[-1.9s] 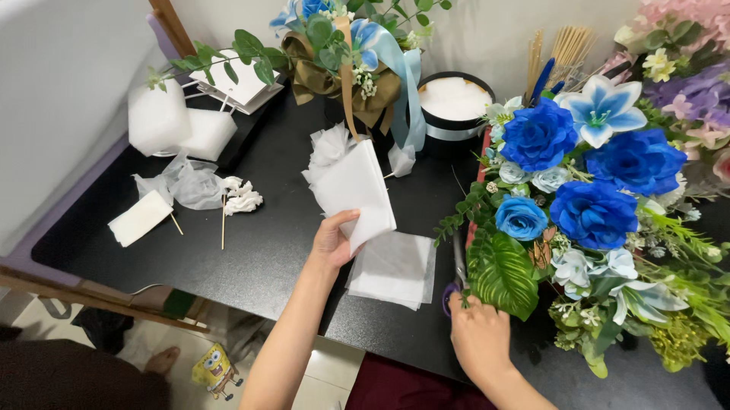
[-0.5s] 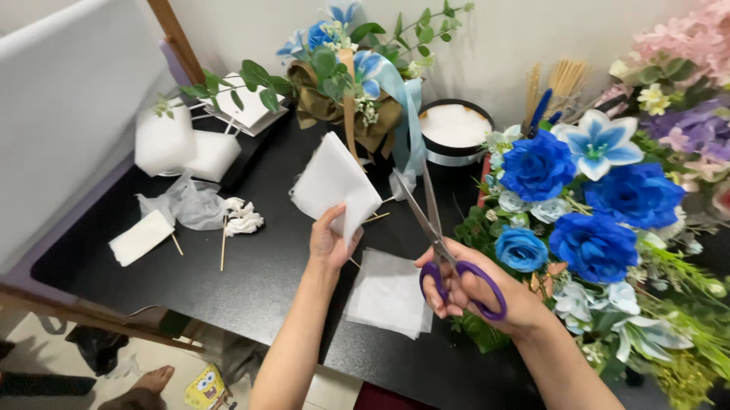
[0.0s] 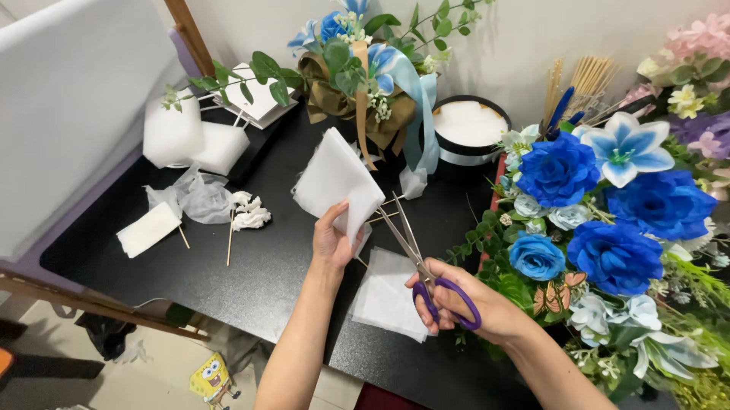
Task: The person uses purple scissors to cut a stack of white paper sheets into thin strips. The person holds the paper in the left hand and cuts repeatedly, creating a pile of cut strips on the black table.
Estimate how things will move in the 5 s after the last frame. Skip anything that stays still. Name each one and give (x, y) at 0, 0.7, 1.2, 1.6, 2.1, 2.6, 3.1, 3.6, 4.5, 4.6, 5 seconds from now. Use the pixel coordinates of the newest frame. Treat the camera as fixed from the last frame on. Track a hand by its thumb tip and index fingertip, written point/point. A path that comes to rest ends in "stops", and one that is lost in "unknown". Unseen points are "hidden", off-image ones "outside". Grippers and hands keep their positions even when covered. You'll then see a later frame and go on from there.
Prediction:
purple-handled scissors: (424, 272) (423, 270) (413, 275) (412, 276) (408, 277) (407, 277) (405, 285) stops
folded stack of white paper sheets: (338, 183) (347, 189) (353, 197) (351, 198) (349, 200) (350, 203) (346, 211) (348, 212) (356, 216) stops
left hand: (348, 203)/(342, 191) (357, 204)/(354, 189) (366, 215)/(361, 195) (367, 214)/(361, 195) (365, 218)/(358, 195) (362, 222)/(361, 198) (361, 227)/(364, 206) (362, 228)/(365, 207) (369, 232)/(368, 209) stops
right hand: (434, 290)/(408, 287) (433, 287)/(408, 282) (423, 311)/(393, 278) (416, 316)/(396, 281) (416, 324)/(398, 289) (425, 320)/(391, 287) (426, 331)/(406, 297) (421, 331)/(399, 281) (421, 330)/(399, 264) (418, 328)/(400, 262) (419, 332)/(400, 240)

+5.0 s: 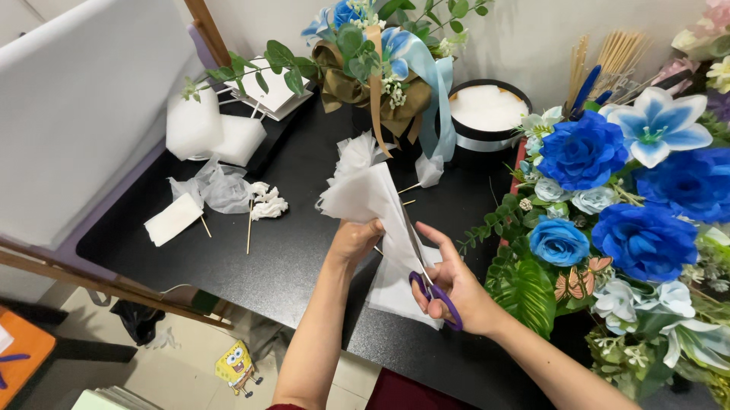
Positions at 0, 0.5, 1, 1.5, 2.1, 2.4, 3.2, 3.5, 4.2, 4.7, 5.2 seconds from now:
folded stack of white paper sheets: (373, 206) (379, 213) (382, 217) (383, 223) (387, 224) (389, 223) (389, 217) (391, 219) (398, 219) stops
left hand: (384, 222)/(385, 198) (387, 228)/(391, 207) (389, 232)/(389, 214) (391, 234)/(388, 229) (395, 232)/(392, 235) (396, 232)/(392, 232) (385, 224)/(387, 226) (382, 218)/(384, 215) (390, 223)/(391, 230) stops
right hand: (433, 313)/(414, 224) (443, 318)/(414, 228) (443, 320)/(416, 229) (442, 331)/(414, 233) (439, 331)/(416, 235) (441, 329)/(414, 241) (446, 321)/(425, 220) (436, 316)/(425, 222) (436, 319)/(423, 223) (435, 319)/(420, 231) (438, 319)/(426, 227)

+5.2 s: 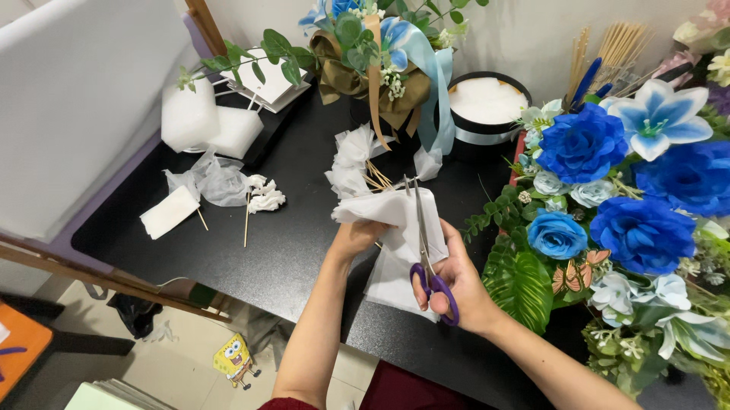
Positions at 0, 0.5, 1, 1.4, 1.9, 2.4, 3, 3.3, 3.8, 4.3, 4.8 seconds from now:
purple-handled scissors: (425, 261) (428, 255) (430, 253) (439, 251) (430, 271) (416, 287) (424, 273) stops
folded stack of white paper sheets: (399, 218) (402, 216) (401, 215) (401, 220) (319, 177) (316, 173) (339, 168) stops
left hand: (394, 214)/(395, 225) (398, 209)/(396, 220) (395, 212)/(398, 221) (390, 223)/(393, 214) (342, 198)/(343, 184) (335, 192)/(346, 191) (356, 193)/(357, 190) (356, 190)/(357, 182) (360, 191)/(362, 183) stops
right hand: (437, 313)/(425, 220) (437, 309)/(433, 215) (439, 309)/(433, 218) (444, 312)/(439, 208) (469, 318)/(406, 238) (436, 325)/(391, 246) (438, 309)/(399, 238) (438, 302)/(399, 239) stops

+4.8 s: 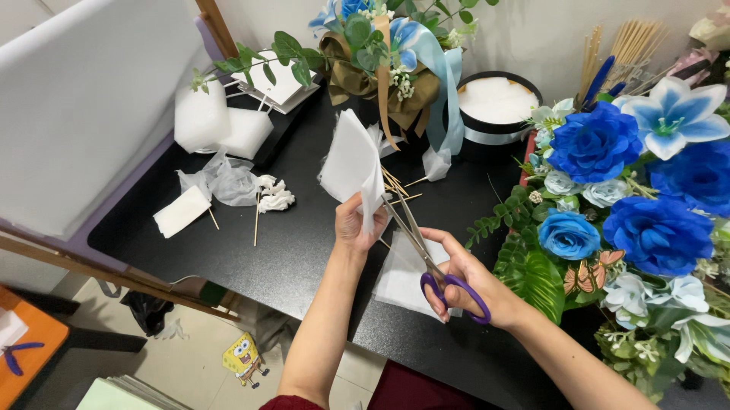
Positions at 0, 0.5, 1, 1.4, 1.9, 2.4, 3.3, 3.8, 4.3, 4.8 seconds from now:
purple-handled scissors: (431, 266) (431, 261) (440, 249) (434, 259) (432, 261) (434, 260) (434, 256) (426, 265) stops
folded stack of white paper sheets: (354, 166) (358, 170) (364, 167) (355, 164) (356, 163) (361, 166) (369, 179) (368, 191) (369, 192) (372, 199)
left hand: (373, 190)/(371, 183) (377, 186)/(373, 170) (376, 193)/(373, 184) (373, 189)/(373, 185) (375, 188)/(373, 183) (378, 188)/(380, 179) (382, 197)/(375, 172) (384, 203)/(379, 179) (386, 203)/(383, 184) (389, 205)/(387, 187)
right hand: (445, 298)/(409, 235) (440, 286)/(414, 231) (466, 269)/(420, 225) (452, 280)/(414, 236) (450, 282)/(412, 238) (449, 279)/(414, 233) (444, 293)/(420, 228) (438, 317)/(414, 240) (444, 310)/(413, 247) (445, 313)/(410, 245)

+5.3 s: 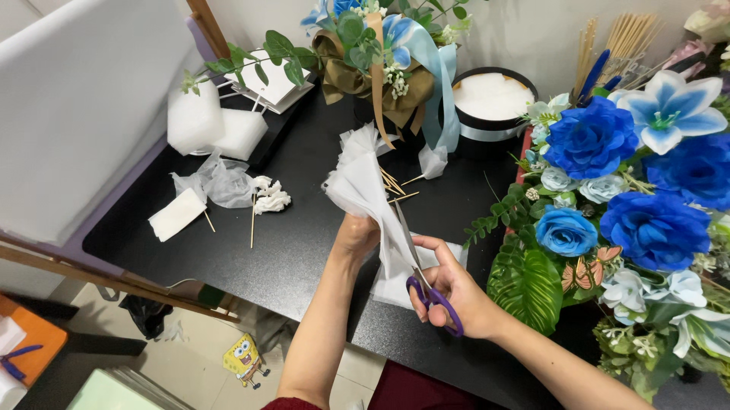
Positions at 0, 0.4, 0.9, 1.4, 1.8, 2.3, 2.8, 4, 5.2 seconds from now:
purple-handled scissors: (419, 274) (421, 271) (425, 269) (427, 270) (426, 272) (427, 273) (430, 268) (433, 265) (436, 268)
folded stack of white paper sheets: (368, 203) (373, 203) (376, 208) (377, 211) (378, 215) (383, 220) (389, 223) (396, 230) (399, 233)
left hand: (390, 204)/(387, 187) (391, 209)/(388, 194) (393, 212)/(390, 197) (396, 213)/(393, 200) (397, 214)/(393, 202) (400, 215)/(397, 204) (403, 219)/(400, 209) (409, 224)/(406, 217) (415, 233)/(410, 230)
right hand: (437, 320)/(405, 242) (443, 316)/(413, 223) (447, 316)/(416, 222) (452, 316)/(415, 225) (450, 327)/(414, 228) (449, 327)/(418, 223) (453, 324)/(421, 226) (460, 327)/(423, 225) (462, 335)/(425, 229)

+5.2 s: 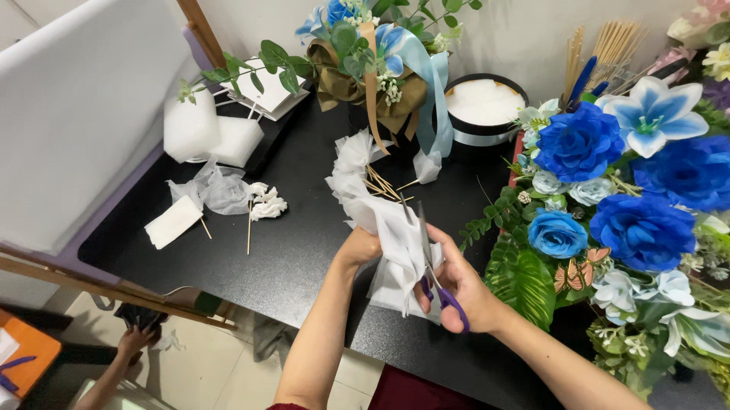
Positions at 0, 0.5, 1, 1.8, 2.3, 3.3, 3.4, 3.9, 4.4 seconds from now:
purple-handled scissors: (430, 271) (432, 269) (433, 266) (450, 271) (492, 235) (507, 247) (506, 251) (498, 236) (447, 272)
folded stack of white paper sheets: (394, 237) (397, 236) (397, 237) (403, 237) (390, 240) (414, 234) (414, 232) (382, 215) (359, 169)
left hand: (409, 237)/(405, 234) (411, 240)/(406, 238) (413, 240)/(408, 239) (397, 238)/(399, 242) (379, 246)/(369, 224) (383, 249)/(385, 228) (410, 253)/(402, 230) (390, 231)/(379, 203) (371, 194)/(374, 186)
right hand: (456, 337)/(419, 232) (463, 336)/(419, 224) (466, 337)/(419, 226) (460, 343)/(439, 223) (436, 260)/(493, 195) (446, 257)/(504, 199) (447, 256)/(503, 201) (438, 267)/(470, 196) (449, 309)/(414, 267)

